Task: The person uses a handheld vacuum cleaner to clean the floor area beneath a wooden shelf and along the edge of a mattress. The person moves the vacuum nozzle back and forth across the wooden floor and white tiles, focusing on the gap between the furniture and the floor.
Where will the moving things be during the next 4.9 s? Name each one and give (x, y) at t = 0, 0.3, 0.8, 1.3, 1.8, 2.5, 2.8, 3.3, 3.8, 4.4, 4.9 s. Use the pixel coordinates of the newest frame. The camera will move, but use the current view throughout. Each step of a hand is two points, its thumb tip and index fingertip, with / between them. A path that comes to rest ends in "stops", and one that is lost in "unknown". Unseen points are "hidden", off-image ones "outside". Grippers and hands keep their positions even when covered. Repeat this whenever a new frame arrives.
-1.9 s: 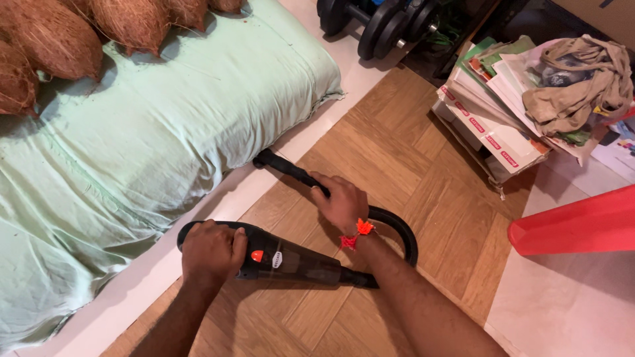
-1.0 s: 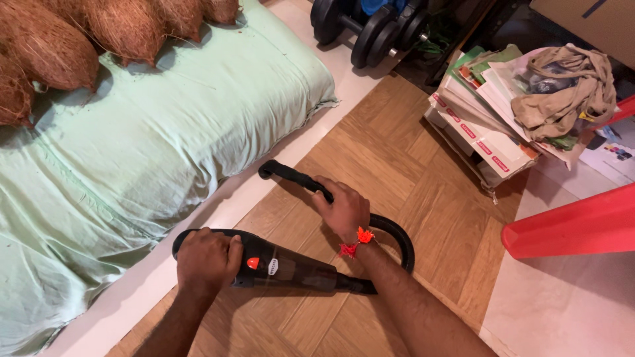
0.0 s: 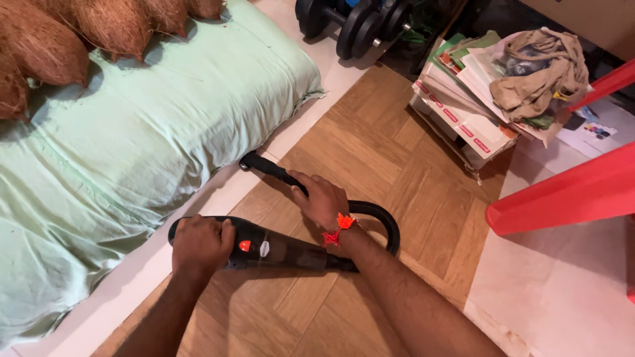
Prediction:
black handheld vacuum cleaner with hose: (270, 250) (267, 249) (265, 255) (265, 257) stops
left hand: (229, 223)/(225, 234) (227, 225)/(222, 232) (225, 230)/(219, 233) (224, 231)/(218, 236) (226, 232)/(221, 237) (225, 231)/(222, 237) (223, 232)/(221, 239) (224, 233)/(216, 245) stops
right hand: (293, 191)/(291, 175) (289, 202)/(287, 184) (289, 217)/(285, 197) (295, 220)/(291, 200) (298, 223)/(290, 203) (303, 210)/(297, 190) (302, 201)/(297, 179) (282, 193)/(288, 176) (286, 186)/(292, 172) (294, 195)/(300, 181) (271, 197)/(274, 184)

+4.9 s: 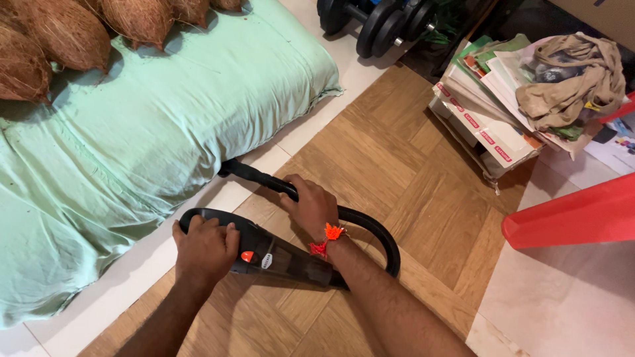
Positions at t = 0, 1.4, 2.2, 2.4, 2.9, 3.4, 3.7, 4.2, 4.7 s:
black handheld vacuum cleaner with hose: (273, 260) (273, 260) (273, 261) (273, 262) (273, 262) (272, 262) (272, 265) (286, 310) (289, 312)
left hand: (232, 227)/(225, 241) (231, 229)/(228, 242) (232, 229)/(228, 242) (232, 230)/(230, 244) (233, 229)/(229, 243) (232, 228)/(224, 247) (235, 232)/(219, 248) (250, 268)/(232, 286) (254, 274)/(236, 292)
right hand: (282, 195)/(286, 182) (276, 209)/(278, 193) (324, 201)/(323, 184) (343, 201)/(341, 186) (311, 210)/(307, 194) (326, 216)/(319, 200) (342, 217)/(334, 201) (351, 240)/(336, 225) (329, 244)/(314, 223)

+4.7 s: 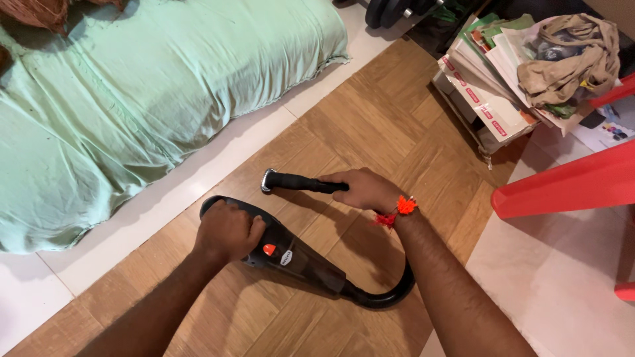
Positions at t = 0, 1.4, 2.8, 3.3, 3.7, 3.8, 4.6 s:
right hand: (333, 196)/(320, 178) (343, 192)/(338, 182) (318, 192)/(311, 177) (352, 189)/(347, 180) (362, 188)/(356, 178) (360, 188)/(353, 177) (321, 181)/(318, 164)

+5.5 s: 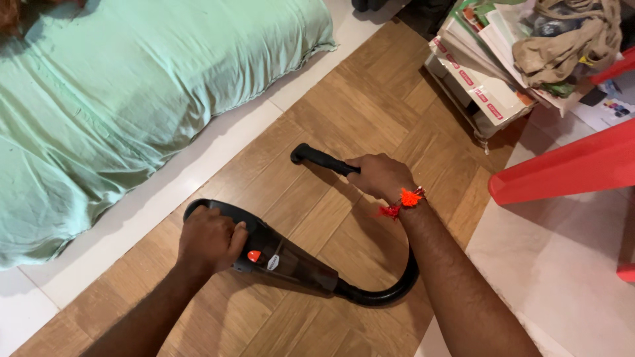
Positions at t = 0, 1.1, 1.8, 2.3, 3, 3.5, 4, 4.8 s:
right hand: (352, 179)/(347, 166) (332, 164)/(329, 150) (327, 152)/(328, 139) (360, 157)/(357, 150) (376, 171)/(368, 169) (376, 170)/(378, 183) (350, 157)/(349, 149) (337, 138)/(340, 133)

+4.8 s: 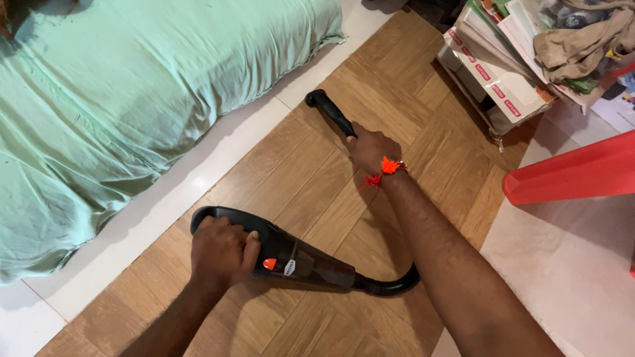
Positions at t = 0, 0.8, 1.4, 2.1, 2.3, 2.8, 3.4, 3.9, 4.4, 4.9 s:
black handheld vacuum cleaner with hose: (295, 266) (294, 272) (294, 276) (293, 274) (293, 272) (296, 267) (297, 264) (296, 269) (292, 271) (307, 274)
left hand: (255, 234)/(243, 253) (254, 238)/(242, 255) (256, 239)/(246, 254) (257, 238)/(245, 253) (257, 237)/(245, 253) (257, 234)/(245, 251) (259, 232)/(246, 250) (257, 236)/(243, 257) (255, 233)/(239, 254) (273, 230)/(257, 250)
right hand: (350, 141)/(352, 134) (395, 174)/(394, 172) (395, 186)/(411, 201) (372, 159)/(377, 163) (365, 153)/(370, 152) (359, 139)/(364, 140) (359, 148)/(360, 140) (374, 168)/(372, 162) (377, 181)/(374, 172) (388, 188)/(387, 181)

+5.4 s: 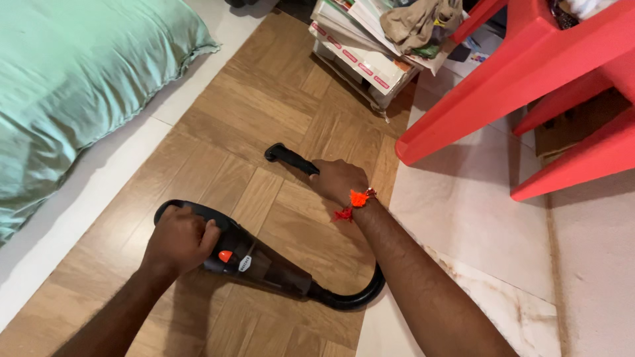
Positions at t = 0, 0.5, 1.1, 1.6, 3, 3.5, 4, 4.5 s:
black handheld vacuum cleaner with hose: (250, 262) (254, 259) (259, 260) (261, 254) (258, 258) (257, 255) (260, 250) (261, 251)
left hand: (214, 225)/(196, 246) (222, 222)/(206, 238) (227, 226)/(210, 241) (227, 223)/(212, 238) (223, 228)/(210, 242) (223, 225)/(208, 240) stops
right hand: (313, 179)/(315, 177) (316, 180)/(314, 165) (276, 165)/(277, 149) (265, 153)/(264, 136) (266, 178)/(287, 190) (269, 164)/(266, 158) (253, 152)/(252, 139) (252, 152)/(251, 135)

